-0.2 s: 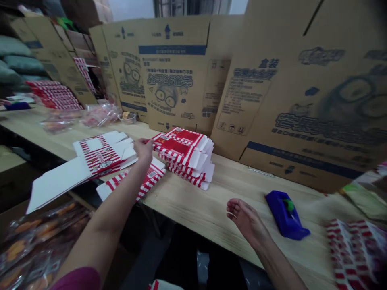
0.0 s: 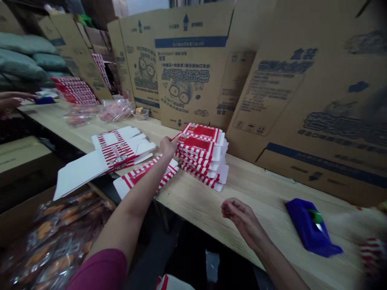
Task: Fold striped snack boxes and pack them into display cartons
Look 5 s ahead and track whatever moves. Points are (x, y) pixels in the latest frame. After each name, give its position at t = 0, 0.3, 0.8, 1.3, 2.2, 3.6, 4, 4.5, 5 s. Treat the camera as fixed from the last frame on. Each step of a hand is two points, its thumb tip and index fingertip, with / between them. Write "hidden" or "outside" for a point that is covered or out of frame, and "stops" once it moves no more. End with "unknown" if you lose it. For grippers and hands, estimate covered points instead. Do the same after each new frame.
red striped snack box: (142, 173) (152, 174) (147, 171) (206, 224) (229, 289) outside outside outside outside
left hand: (175, 137)/(171, 139) (159, 183)/(150, 160) (147, 183)/(138, 157) (206, 239)/(198, 204) (229, 253)/(228, 230) (237, 257)/(234, 255) (231, 251)/(227, 256) (234, 254)/(228, 249) (238, 251)/(232, 247)
right hand: (228, 204)/(225, 206) (161, 167)/(164, 167) unknown

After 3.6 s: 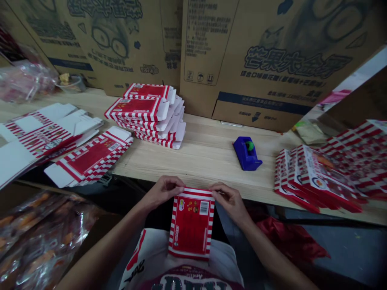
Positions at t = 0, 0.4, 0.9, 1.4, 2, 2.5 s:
red striped snack box: (192, 223) (194, 216) (194, 220) (197, 216) (197, 214) (209, 222)
left hand: (185, 189)/(185, 189) (184, 188)/(182, 193) (186, 189)/(184, 187) (190, 186)/(187, 185) (207, 176)/(206, 178) (208, 200)/(211, 200)
right hand: (211, 192)/(209, 193) (239, 173)/(240, 165) (257, 156)/(257, 159) (262, 162)/(261, 166) (214, 183)/(219, 184) (217, 202)/(208, 195)

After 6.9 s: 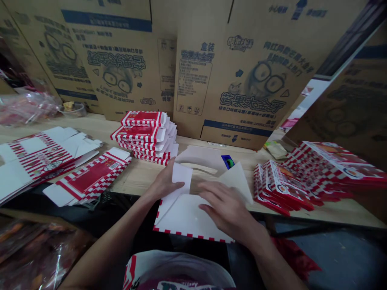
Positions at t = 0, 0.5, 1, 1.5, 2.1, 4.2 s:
striped display carton with white lid interior: (197, 205) (193, 203) (196, 205) (200, 207) (198, 208) (188, 154)
left hand: (183, 182)/(178, 158) (183, 181)/(177, 157) (185, 181)/(181, 160) (178, 174)/(179, 159) (179, 168)/(182, 162) (294, 168)/(286, 169)
right hand: (210, 204)/(207, 199) (209, 189)/(224, 162) (210, 155)/(203, 158) (198, 188)/(192, 167) (202, 189)/(196, 166) (303, 202)/(284, 205)

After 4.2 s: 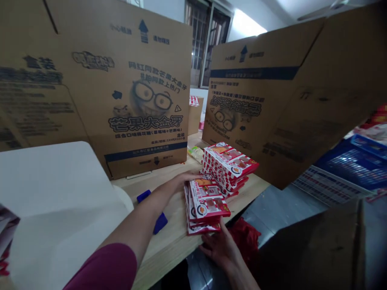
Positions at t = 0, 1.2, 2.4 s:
striped display carton with white lid interior: (60, 230) (60, 230) (97, 230)
bunch of filled striped snack boxes: (206, 205) (210, 207) (143, 182)
left hand: (206, 178)/(202, 180) (198, 224)/(184, 192) outside/(35, 270)
right hand: (220, 215)/(211, 226) (231, 230)/(218, 201) (146, 220)/(151, 158)

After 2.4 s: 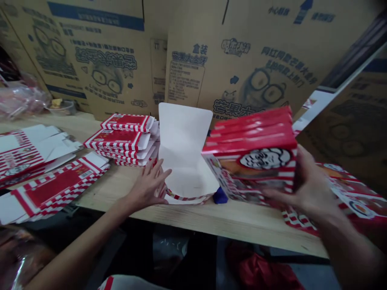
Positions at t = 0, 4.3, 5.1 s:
bunch of filled striped snack boxes: (254, 160) (180, 179) (180, 179)
bunch of filled striped snack boxes: (351, 189) (279, 219) (275, 216)
left hand: (169, 200)/(171, 173) (258, 230)/(251, 194) (258, 226)/(252, 191)
right hand: (263, 188)/(284, 144) (296, 261)/(288, 224) (298, 258)/(293, 203)

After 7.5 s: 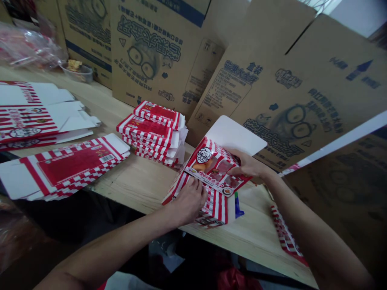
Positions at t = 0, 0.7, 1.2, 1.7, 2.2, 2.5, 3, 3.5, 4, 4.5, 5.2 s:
striped display carton with white lid interior: (206, 197) (204, 189) (199, 185) (197, 188) (200, 188) (198, 188) (194, 191) (193, 198) stops
bunch of filled striped snack boxes: (215, 168) (221, 164) (219, 166) (212, 171) (211, 173) (214, 177) (214, 177) hidden hidden hidden hidden
left hand: (199, 209)/(203, 189) (200, 212)/(204, 189) (200, 214)/(205, 191) (184, 165)/(185, 155) (192, 164)/(193, 156) (190, 165)/(191, 159) (189, 172)/(190, 165) (185, 172)/(192, 165) (190, 211)/(194, 190) (186, 215)/(193, 196) (180, 219)/(197, 207)
right hand: (228, 172)/(219, 150) (225, 173)/(220, 146) (220, 178)/(215, 149) (199, 168)/(201, 155) (195, 172)/(196, 160) (237, 170)/(228, 161) (226, 185)/(219, 177) (225, 185)/(221, 179) (210, 224)/(209, 200) (212, 222)/(208, 205) (216, 227)/(209, 213)

